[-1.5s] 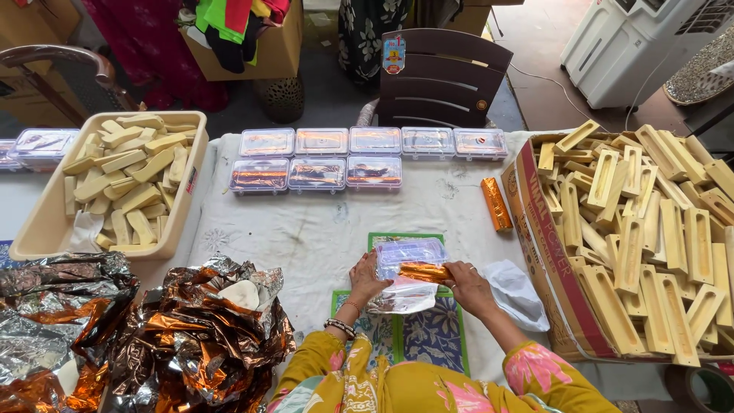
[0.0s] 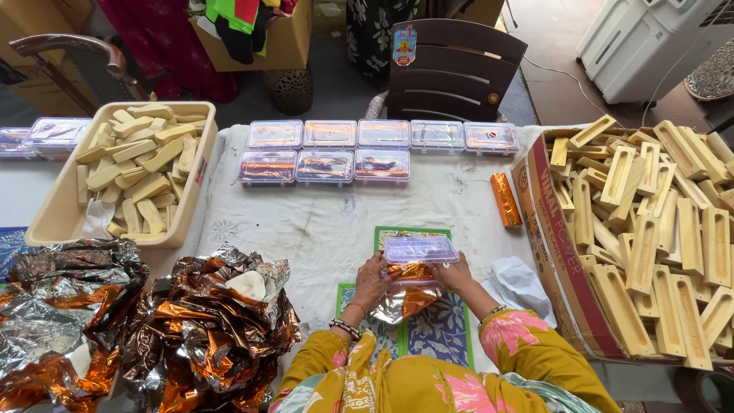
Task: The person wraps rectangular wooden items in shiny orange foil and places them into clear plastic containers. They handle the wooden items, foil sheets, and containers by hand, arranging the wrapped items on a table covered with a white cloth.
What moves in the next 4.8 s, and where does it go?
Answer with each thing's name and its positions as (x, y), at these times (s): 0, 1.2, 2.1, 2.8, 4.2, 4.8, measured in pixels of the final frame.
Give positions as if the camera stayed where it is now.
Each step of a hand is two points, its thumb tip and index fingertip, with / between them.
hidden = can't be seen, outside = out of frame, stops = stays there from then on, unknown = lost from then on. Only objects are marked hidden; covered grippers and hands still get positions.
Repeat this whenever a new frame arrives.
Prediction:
orange foil-wrapped block: (506, 200) (509, 188) (495, 205) (448, 248) (467, 254) (508, 258)
left hand: (397, 275)/(392, 264) (394, 269)/(382, 248) (385, 261)/(380, 248) (413, 245)/(412, 212) (395, 254)/(393, 249) (399, 266)/(401, 251)
right hand: (428, 265)/(430, 254) (502, 215)/(514, 195) (507, 226)/(504, 216) (483, 260)/(458, 251) (496, 266)/(493, 254) (534, 277)/(530, 270)

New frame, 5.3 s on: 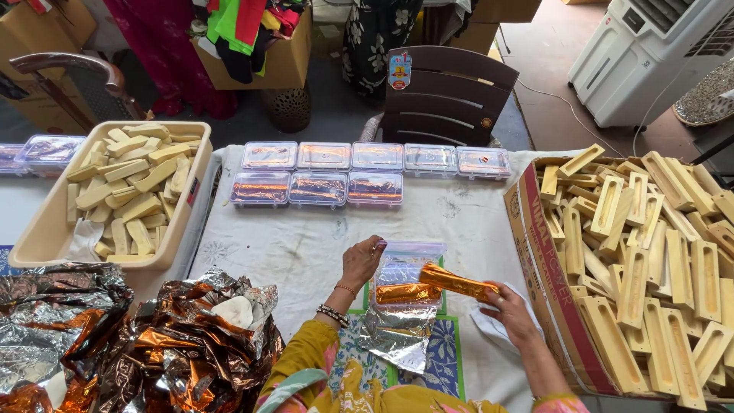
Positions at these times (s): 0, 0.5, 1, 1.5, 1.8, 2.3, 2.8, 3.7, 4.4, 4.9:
clear plastic container: (408, 280) (408, 276) (408, 276) (408, 279) (409, 283) (405, 286) (411, 284) (444, 262) (442, 210) (430, 194)
orange foil-wrapped block: (407, 295) (407, 295) (407, 295) (407, 295) (407, 295) (404, 295) (410, 293) (443, 271) (440, 214) (431, 198)
orange foil-wrapped block: (458, 283) (406, 274) (406, 272) (405, 276) (409, 278) (405, 279) (413, 275) (445, 254) (443, 201) (430, 184)
silver and orange foil sheet: (396, 335) (396, 335) (396, 335) (396, 335) (396, 335) (396, 335) (396, 335) (407, 309) (406, 281) (407, 276)
left hand: (385, 244)/(382, 244) (385, 244)/(382, 246) (385, 244)/(382, 246) (385, 248)/(382, 250) (386, 271)/(382, 266) (386, 304)/(377, 276) (397, 293)/(382, 272) (408, 340)/(406, 317) (406, 333)/(404, 312) (402, 322)/(411, 315)
right hand: (491, 290)/(483, 284) (431, 264)/(429, 267) (429, 268)/(434, 261) (430, 273)/(440, 270) (448, 268)/(448, 273) (431, 289)/(438, 286) (440, 288)/(436, 286) (476, 271)/(476, 269) (466, 216)/(468, 216) (454, 201)/(455, 195)

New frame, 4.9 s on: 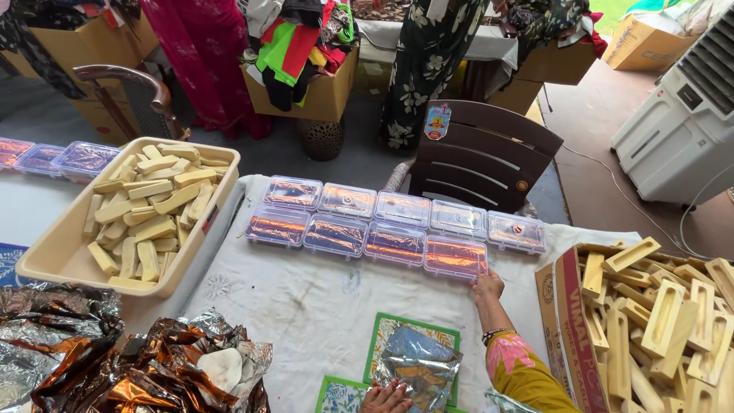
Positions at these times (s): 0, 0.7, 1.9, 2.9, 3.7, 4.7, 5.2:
silver and orange foil sheet: (415, 367) (412, 382) (410, 411) outside outside (414, 398) outside
grooved wooden block: hidden hidden hidden outside outside (402, 380) (407, 377)
left hand: (402, 405)/(414, 398) outside/(408, 401) outside/(403, 405) outside/(400, 403) outside/(404, 406) outside/(403, 410) outside
right hand: (480, 270)/(482, 264) (404, 360)/(413, 336) outside outside outside (426, 399)/(424, 379) (425, 396)/(427, 378)

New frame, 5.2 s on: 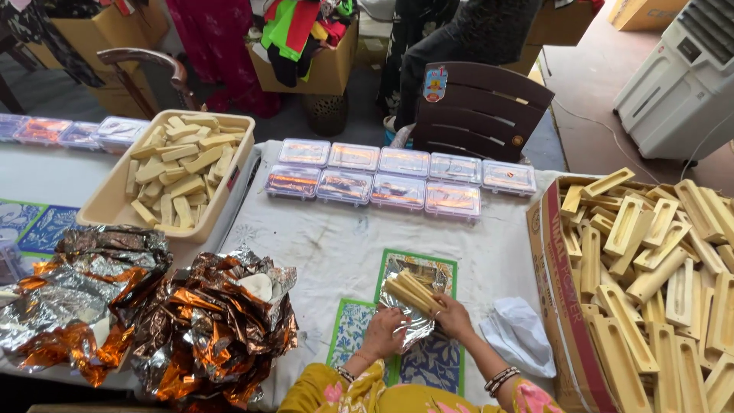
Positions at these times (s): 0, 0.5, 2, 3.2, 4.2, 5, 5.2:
silver and orange foil sheet: (409, 303) (412, 329) (412, 329) (411, 314) (432, 295) stops
grooved wooden block: (415, 295) (410, 295) (407, 302) (449, 295) (429, 297) (441, 288) (446, 286)
left hand: (405, 330)/(409, 320) (406, 314)/(399, 295) (398, 291)/(402, 293) (396, 278)/(399, 268) (407, 310)/(406, 284) (425, 323)/(427, 304) (417, 299)/(422, 287)
right hand: (431, 308)/(433, 295) (426, 308)/(422, 304) (421, 315)/(414, 300) (456, 311)/(453, 300) (443, 316)/(445, 292) (458, 308)/(461, 291) (461, 306)/(465, 290)

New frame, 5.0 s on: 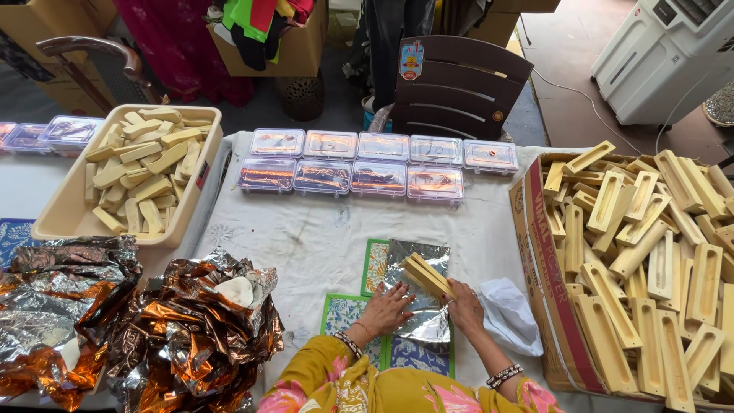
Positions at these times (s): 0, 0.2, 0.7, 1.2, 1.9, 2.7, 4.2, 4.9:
silver and orange foil sheet: (417, 293) (416, 289) (413, 286) (404, 276) (397, 261) (403, 253) (391, 250) (391, 252)
grooved wooden block: (428, 276) (432, 275) (428, 276) (415, 277) (428, 265) (432, 269) (397, 273) (392, 263)
left hand: (413, 314)/(414, 294) (404, 290)/(408, 277) (394, 250)/(393, 230) (390, 231)/(382, 213) (401, 303)/(403, 282) (402, 272)/(401, 267) (391, 309)/(392, 288) (419, 332)/(419, 299)
right hand: (445, 296)/(447, 279) (448, 294)/(451, 278) (446, 294)/(449, 276) (440, 292)/(437, 273) (445, 286)/(449, 270) (447, 289)/(451, 275) (419, 288)/(417, 271) (412, 278)/(413, 262)

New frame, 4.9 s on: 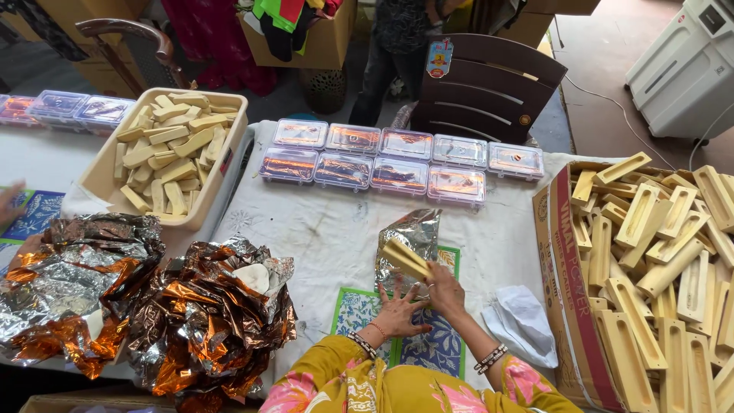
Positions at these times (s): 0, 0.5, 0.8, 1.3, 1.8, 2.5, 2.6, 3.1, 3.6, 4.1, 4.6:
silver and orange foil sheet: (408, 250) (409, 247) (410, 249) (413, 264) (413, 276) (407, 246) stops
grooved wooden block: (408, 260) (405, 275) (408, 276) (409, 283) (408, 290) (406, 274) (408, 272) (412, 275) (406, 274) stops
left hand: (432, 332)/(433, 299) (386, 281)/(391, 264) (392, 291)/(397, 273) (392, 296)/(393, 290) (391, 289)/(394, 276) (388, 283)/(389, 279) (390, 279)/(389, 273) (390, 268)/(386, 265) (391, 266)/(386, 264) (390, 262)/(385, 263) (399, 279)/(398, 261)
right hand: (428, 277)/(429, 261) (425, 286)/(420, 268) (427, 286)/(419, 267) (425, 287)/(423, 268) (428, 300)/(424, 284) (433, 285)/(421, 267) (433, 283)/(421, 266) (437, 271)/(437, 272) (424, 286)/(419, 270) (432, 277)/(420, 268) (428, 269)/(418, 261)

